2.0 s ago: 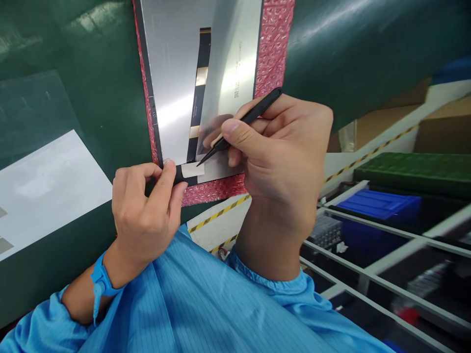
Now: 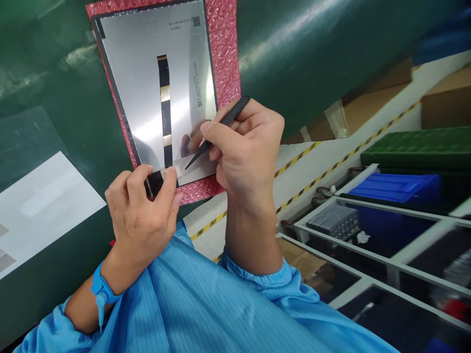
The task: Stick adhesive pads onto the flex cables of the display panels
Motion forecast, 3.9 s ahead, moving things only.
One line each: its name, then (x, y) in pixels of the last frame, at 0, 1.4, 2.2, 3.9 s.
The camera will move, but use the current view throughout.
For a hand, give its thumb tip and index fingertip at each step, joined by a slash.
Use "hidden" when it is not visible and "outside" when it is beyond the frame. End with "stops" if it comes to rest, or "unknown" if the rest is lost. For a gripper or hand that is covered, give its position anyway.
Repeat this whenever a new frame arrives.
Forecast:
black tweezers: (219, 129) (227, 129) (228, 109) hidden
silver display panel with pink bubble wrap: (162, 93) (162, 93) (154, 123) outside
left hand: (170, 192)/(173, 170) (170, 209)/(171, 177) (130, 139)/(118, 133) unknown
right hand: (200, 124)/(215, 130) (212, 119)/(223, 128) (217, 109)/(219, 132) outside

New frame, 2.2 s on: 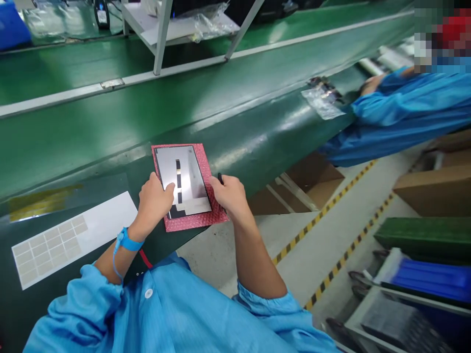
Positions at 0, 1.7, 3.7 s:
black tweezers: (220, 178) hidden outside
silver display panel with pink bubble wrap: (183, 180) (43, 246) outside
left hand: (171, 185)/(165, 182) outside outside
right hand: (215, 178)/(217, 189) (62, 249)/(71, 229) outside

